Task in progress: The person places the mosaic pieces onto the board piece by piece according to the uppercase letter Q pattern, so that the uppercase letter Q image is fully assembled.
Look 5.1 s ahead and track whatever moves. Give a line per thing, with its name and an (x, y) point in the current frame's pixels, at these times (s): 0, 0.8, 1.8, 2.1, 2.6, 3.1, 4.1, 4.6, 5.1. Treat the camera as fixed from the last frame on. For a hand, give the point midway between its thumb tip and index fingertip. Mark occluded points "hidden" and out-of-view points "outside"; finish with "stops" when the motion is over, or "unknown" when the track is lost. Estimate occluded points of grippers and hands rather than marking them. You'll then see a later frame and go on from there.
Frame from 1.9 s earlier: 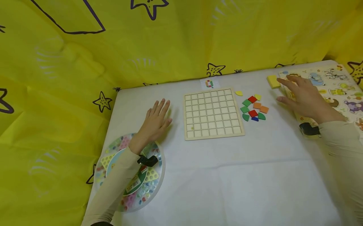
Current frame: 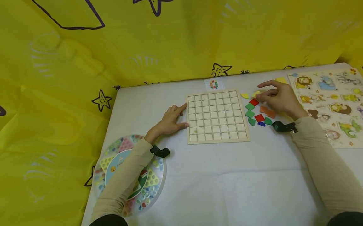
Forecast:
yellow quarter-circle mosaic piece: (256, 94) (217, 97) (205, 103) stops
right hand: (260, 93) (222, 98) (209, 102) (209, 102) (209, 103) (212, 99) (258, 100) (259, 102) (254, 92)

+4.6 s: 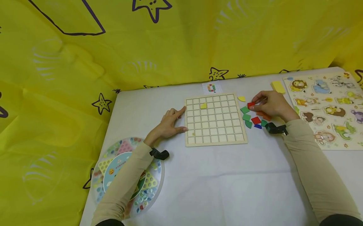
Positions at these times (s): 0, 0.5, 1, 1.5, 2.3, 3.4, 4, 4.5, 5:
red square mosaic piece: (251, 105) (249, 98) (233, 95) (214, 101) (210, 105) stops
right hand: (255, 105) (250, 95) (236, 96) (217, 101) (214, 104) (224, 99) (244, 99) (245, 98) (245, 94)

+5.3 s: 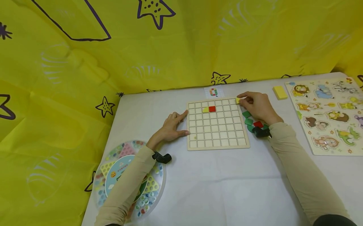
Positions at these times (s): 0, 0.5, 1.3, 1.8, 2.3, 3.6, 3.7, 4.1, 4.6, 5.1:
yellow quarter-circle mosaic piece: (238, 100) (231, 101) (219, 108) stops
right hand: (241, 99) (234, 101) (223, 108) (222, 108) (222, 109) (249, 114) (249, 115) (251, 115) (254, 114) (254, 111)

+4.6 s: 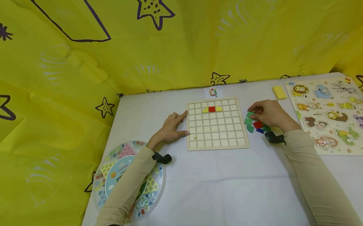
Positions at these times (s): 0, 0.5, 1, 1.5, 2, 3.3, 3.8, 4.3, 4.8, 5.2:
green square mosaic piece: (250, 115) (251, 112) (245, 106) (232, 109) (222, 114) stops
right hand: (253, 114) (253, 111) (247, 106) (236, 109) (226, 115) (225, 115) (233, 108) (246, 116) (251, 122) (250, 121)

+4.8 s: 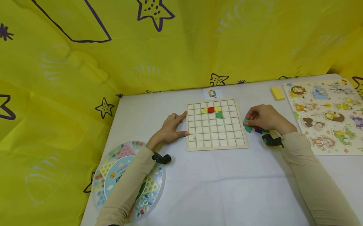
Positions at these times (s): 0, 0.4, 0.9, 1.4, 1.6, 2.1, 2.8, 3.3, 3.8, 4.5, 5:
green square mosaic piece: (246, 121) (246, 121) (243, 112) (236, 113) (232, 114) (224, 116) (220, 120) stops
right hand: (249, 123) (249, 121) (246, 112) (239, 113) (236, 114) (229, 117) (225, 122) (225, 121) (225, 122) (245, 112) (259, 116)

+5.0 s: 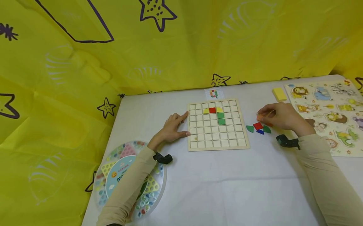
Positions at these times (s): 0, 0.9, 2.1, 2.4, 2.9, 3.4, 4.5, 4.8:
orange square mosaic piece: (260, 118) (257, 116) (225, 114) (217, 113) (209, 116) (207, 117) stops
right hand: (261, 117) (260, 115) (229, 113) (221, 114) (213, 116) (211, 117) stops

